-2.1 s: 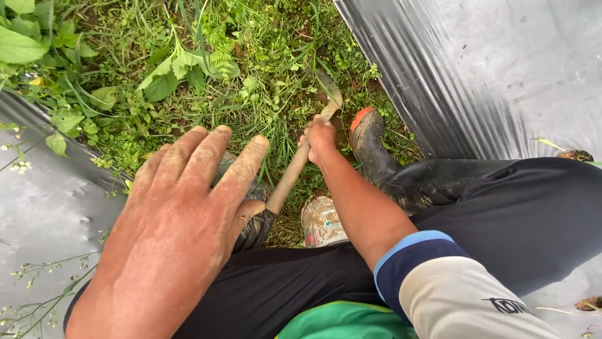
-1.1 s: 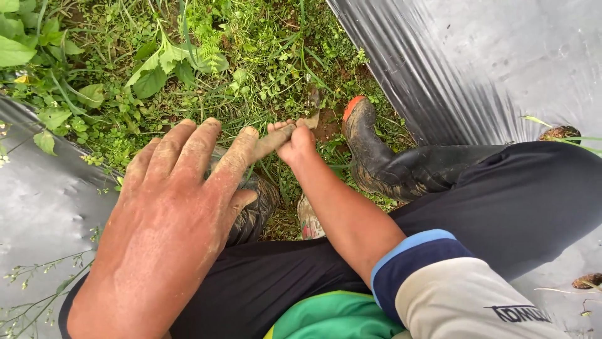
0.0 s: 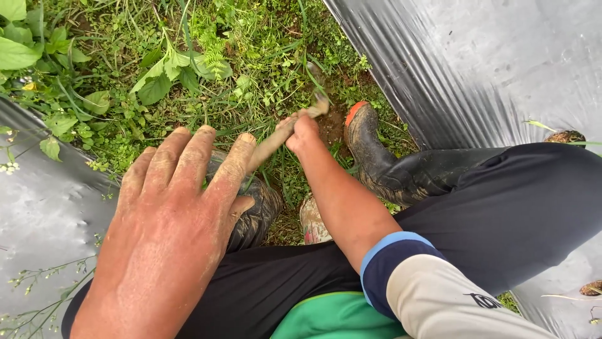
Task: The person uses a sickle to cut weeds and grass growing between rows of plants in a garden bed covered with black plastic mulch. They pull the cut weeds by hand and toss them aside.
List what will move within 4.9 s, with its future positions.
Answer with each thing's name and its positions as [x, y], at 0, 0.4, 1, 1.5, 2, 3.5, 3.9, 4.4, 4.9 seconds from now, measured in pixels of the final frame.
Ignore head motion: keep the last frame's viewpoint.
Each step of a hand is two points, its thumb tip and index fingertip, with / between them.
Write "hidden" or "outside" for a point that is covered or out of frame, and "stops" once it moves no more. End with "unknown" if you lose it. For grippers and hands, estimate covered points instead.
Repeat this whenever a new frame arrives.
wooden-handled sickle: [290, 128] [289, 124] [276, 104] [280, 101] [292, 99] [314, 107] [311, 103] [297, 114] [297, 115]
left hand: [247, 202]/[245, 139] [249, 194]/[246, 130] [240, 175]/[233, 111] [229, 169]/[215, 103] [227, 169]/[213, 98] [202, 139]/[180, 61] [176, 123]/[137, 40] [172, 114]/[130, 29] [162, 116]/[120, 31]
right hand: [298, 111]/[293, 114] [300, 110]/[292, 112] [303, 94]/[288, 92] [296, 86]/[289, 87] [297, 83]/[298, 81] [307, 92]/[305, 102] [304, 94]/[303, 99] [286, 99]/[286, 108] [273, 96]/[279, 105]

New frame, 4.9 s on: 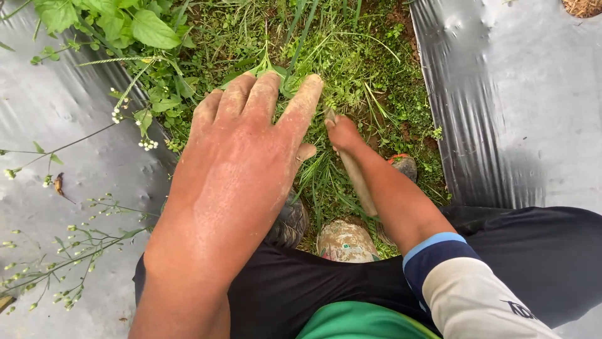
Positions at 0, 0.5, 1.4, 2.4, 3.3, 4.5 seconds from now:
wooden-handled sickle: [342, 146] [345, 126] [338, 158] [342, 138] [351, 158] [324, 109]
left hand: [302, 149]/[309, 78] [308, 150]/[313, 80] [291, 144]/[297, 84] [280, 151]/[294, 100] [355, 158]/[373, 92] [318, 113]/[338, 50]
right hand: [327, 123]/[328, 132] [341, 107]/[337, 113] [310, 135]/[313, 141] [329, 121]/[331, 129] [347, 156]/[347, 161] [335, 104]/[329, 102]

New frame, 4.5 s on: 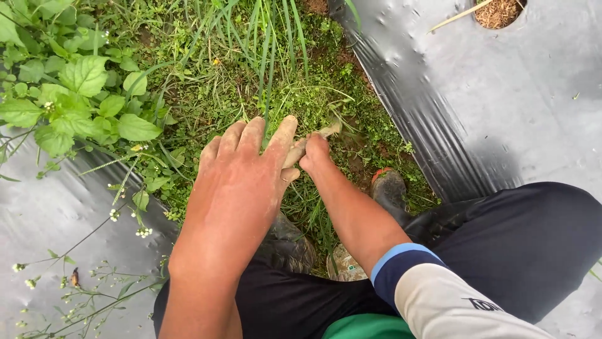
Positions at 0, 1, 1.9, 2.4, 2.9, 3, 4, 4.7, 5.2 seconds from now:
wooden-handled sickle: [305, 145] [302, 125] [309, 123] [310, 116] [324, 121] [334, 121] [339, 179] [328, 158] [329, 181]
left hand: [287, 171]/[290, 118] [271, 150]/[264, 94] [238, 148]/[234, 93] [245, 147]/[227, 90] [246, 149]/[225, 93] [247, 149]/[226, 94] [257, 188]/[237, 134] [267, 188]/[252, 137] [259, 177]/[240, 127]
right hand: [313, 138]/[307, 138] [312, 123]/[305, 118] [320, 100]/[313, 102] [306, 99]/[305, 94] [311, 102]/[312, 104] [316, 104]/[319, 98] [325, 165]/[323, 169] [318, 147]/[320, 154] [311, 170]/[315, 179]

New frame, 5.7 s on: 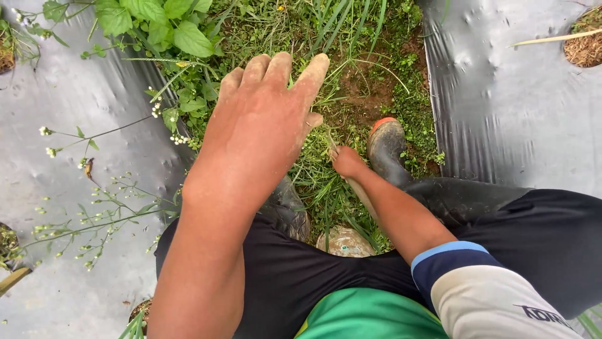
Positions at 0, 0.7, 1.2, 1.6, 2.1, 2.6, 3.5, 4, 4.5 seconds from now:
wooden-handled sickle: [344, 169] [350, 147] [343, 160] [337, 170] [349, 89] [337, 88] [341, 68] [347, 69] [333, 87]
left hand: [314, 118]/[318, 57] [303, 98]/[322, 41] [311, 101]/[317, 43] [303, 88]/[305, 23] [297, 71]/[296, 11] [267, 53]/outside [367, 170]/[369, 152] [384, 199]/[375, 163] [312, 129]/[330, 106]
right hand: [340, 163]/[336, 161] [339, 132]/[339, 141] [328, 147]/[338, 143] [322, 161]/[327, 165] [360, 86]/[355, 80] [340, 73]/[335, 70] [346, 46]/[338, 56] [349, 48]/[350, 53] [340, 50]/[335, 57]

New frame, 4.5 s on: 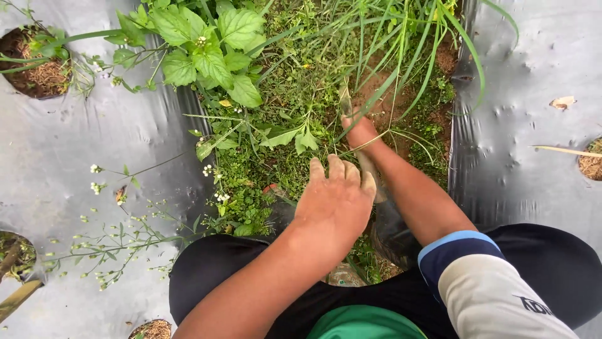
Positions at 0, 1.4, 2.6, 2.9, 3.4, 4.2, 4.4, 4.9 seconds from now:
wooden-handled sickle: [356, 132] [340, 156] [341, 143] [340, 147] [335, 158] [359, 145] [369, 119] [391, 119]
left hand: [346, 199]/[364, 176] [279, 134]/[262, 85] [258, 216]/[239, 172] [255, 241]/[235, 199] [247, 242]/[227, 202] [264, 245]/[249, 201] [269, 244]/[256, 202] [289, 243]/[282, 196]
right hand: [368, 100]/[362, 104] [324, 155]/[331, 157] [325, 144]/[329, 140] [327, 151]/[330, 131] [326, 163]/[323, 155] [357, 153]/[361, 150] [362, 122]/[361, 121] [384, 122]/[386, 117]

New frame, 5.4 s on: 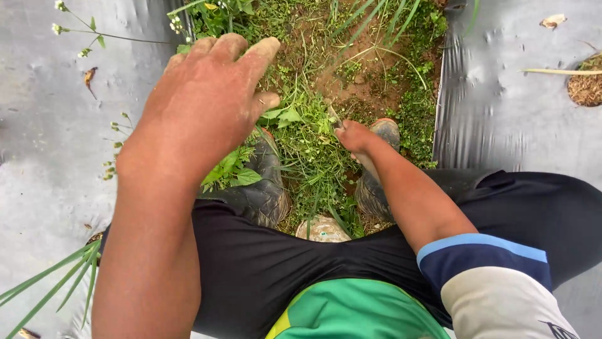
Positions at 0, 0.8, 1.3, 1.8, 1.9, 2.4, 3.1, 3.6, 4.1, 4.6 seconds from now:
wooden-handled sickle: [345, 134] [378, 117] [416, 105] [514, 95] [493, 102] [468, 91] [337, 118] [283, 152] [279, 171] [278, 154]
thin branching weed with small buds: [118, 146] [118, 146] [118, 146] [171, 110] [180, 105] [174, 85] [89, 148] [108, 191] [90, 192] [86, 194]
left hand: [273, 101]/[268, 48] [315, 143]/[316, 87] [229, 224]/[216, 188] [235, 165]/[223, 178] [236, 151]/[227, 158] [218, 135]/[215, 145] [209, 152]/[209, 143] [202, 160]/[202, 162] [208, 160]/[208, 163] [209, 163]/[208, 168]
right hand: [335, 130]/[344, 120] [366, 108]/[373, 111] [400, 80]/[406, 80] [499, 70]/[499, 58] [469, 83]/[488, 81] [442, 74]/[464, 74] [326, 113]/[328, 109] [273, 149]/[277, 149] [266, 177]/[272, 163] [267, 154]/[275, 142]

